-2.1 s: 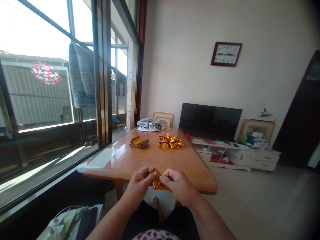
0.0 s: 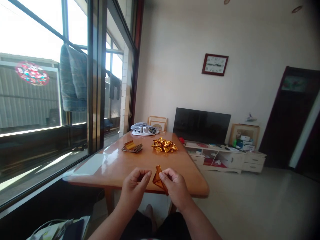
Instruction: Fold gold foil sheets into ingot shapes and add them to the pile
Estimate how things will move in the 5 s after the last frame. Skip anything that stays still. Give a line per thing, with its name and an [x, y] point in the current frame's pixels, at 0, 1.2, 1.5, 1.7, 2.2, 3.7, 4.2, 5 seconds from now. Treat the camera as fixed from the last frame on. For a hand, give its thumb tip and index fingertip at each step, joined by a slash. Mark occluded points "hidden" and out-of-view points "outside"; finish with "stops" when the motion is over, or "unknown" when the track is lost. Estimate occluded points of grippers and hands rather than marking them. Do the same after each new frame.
gold foil ingot sheet: [159, 179] [157, 173] [156, 173] [156, 172] [156, 173] [154, 185] [154, 188] [151, 183]
left hand: [152, 173]/[152, 175] [156, 173]/[156, 173] [155, 173]/[156, 175] [156, 173]/[156, 175] [158, 172]/[154, 174] [153, 170]/[156, 174] [156, 173]/[154, 181] [149, 170]/[148, 177]
right hand: [161, 173]/[161, 179] [159, 175]/[158, 181] [159, 175]/[159, 183] [159, 175]/[160, 183] [159, 177]/[160, 185] [158, 177]/[159, 184] [156, 180]/[159, 187] [155, 181]/[154, 185]

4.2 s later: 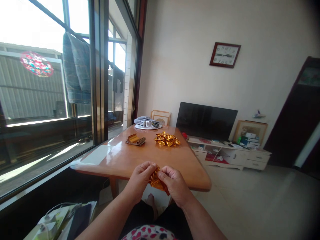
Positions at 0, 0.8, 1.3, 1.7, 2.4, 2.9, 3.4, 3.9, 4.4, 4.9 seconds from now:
gold foil ingot sheet: [157, 180] [153, 175] [154, 177] [158, 180] [159, 183] [161, 171] stops
left hand: [159, 165]/[156, 173] [152, 162]/[151, 169] [153, 163]/[151, 164] [159, 172]/[156, 178] [164, 175]/[160, 181] [161, 167]/[160, 170] [161, 169]/[160, 170] stops
right hand: [159, 172]/[162, 179] [158, 173]/[156, 177] [160, 174]/[160, 179] [163, 174]/[164, 179] [166, 172]/[165, 177] [167, 169]/[164, 169] [167, 167]/[165, 166] [168, 167]/[165, 168] [165, 168]/[164, 168] [165, 165]/[165, 166]

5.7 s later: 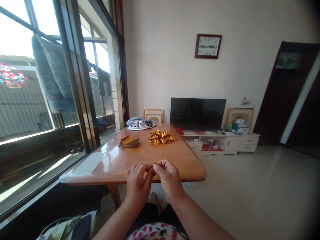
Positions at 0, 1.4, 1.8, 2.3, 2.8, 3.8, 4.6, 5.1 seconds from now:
gold foil ingot sheet: [154, 171] [157, 180] [156, 182] [156, 185] [156, 187] [156, 185] [155, 178] [147, 175]
left hand: [153, 170]/[153, 170] [159, 171]/[159, 170] [158, 173]/[159, 174] [159, 176]/[158, 179] [159, 177]/[159, 181] [159, 176]/[159, 179] [152, 180]/[154, 182] [139, 173]/[145, 175]
right hand: [155, 165]/[158, 167] [159, 165]/[158, 167] [159, 169]/[158, 169] [160, 171]/[159, 172] [160, 171]/[161, 174] [158, 169]/[158, 174] [162, 164]/[162, 171] [154, 162]/[156, 169]

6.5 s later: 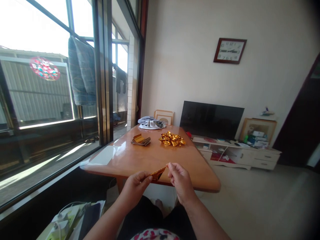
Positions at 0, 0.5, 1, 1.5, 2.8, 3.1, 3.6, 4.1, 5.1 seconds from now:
left hand: [155, 178]/[155, 181] [155, 179]/[156, 177] [154, 175]/[155, 176] [154, 176]/[156, 172] [151, 176]/[151, 167] [154, 176]/[153, 170] [154, 178]/[155, 170] [153, 179]/[154, 170] [152, 180]/[154, 173]
right hand: [171, 164]/[167, 168] [165, 170]/[165, 170] [166, 175]/[166, 172] [167, 176]/[167, 173] [162, 178]/[159, 173] [163, 179]/[159, 170] [164, 178]/[159, 171] [163, 179]/[159, 171] [166, 178]/[162, 178]

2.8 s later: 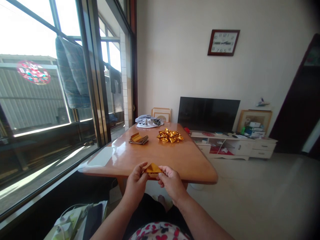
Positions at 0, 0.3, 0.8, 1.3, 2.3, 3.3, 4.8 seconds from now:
left hand: [149, 173]/[148, 165] [151, 173]/[150, 167] [152, 175]/[152, 167] [151, 176]/[152, 168] [150, 178]/[152, 170] [150, 177]/[151, 174] [150, 177]/[152, 174]
right hand: [159, 174]/[156, 169] [160, 175]/[156, 166] [161, 175]/[157, 168] [161, 175]/[157, 168] [163, 175]/[160, 174] [164, 174]/[159, 171] [165, 175]/[161, 179]

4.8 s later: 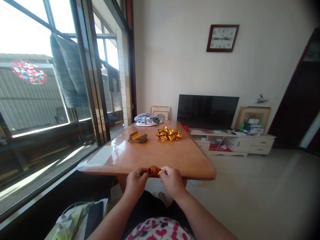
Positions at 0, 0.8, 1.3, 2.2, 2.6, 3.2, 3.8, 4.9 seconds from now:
gold foil ingot sheet: [154, 171] [159, 169] [160, 161] [159, 149] stops
left hand: [148, 175]/[151, 171] [153, 168]/[157, 165] [154, 157]/[158, 157] [156, 146]/[159, 149] [157, 146]/[161, 149] [160, 146]/[160, 148] [161, 146]/[159, 148] [161, 149]/[160, 144]

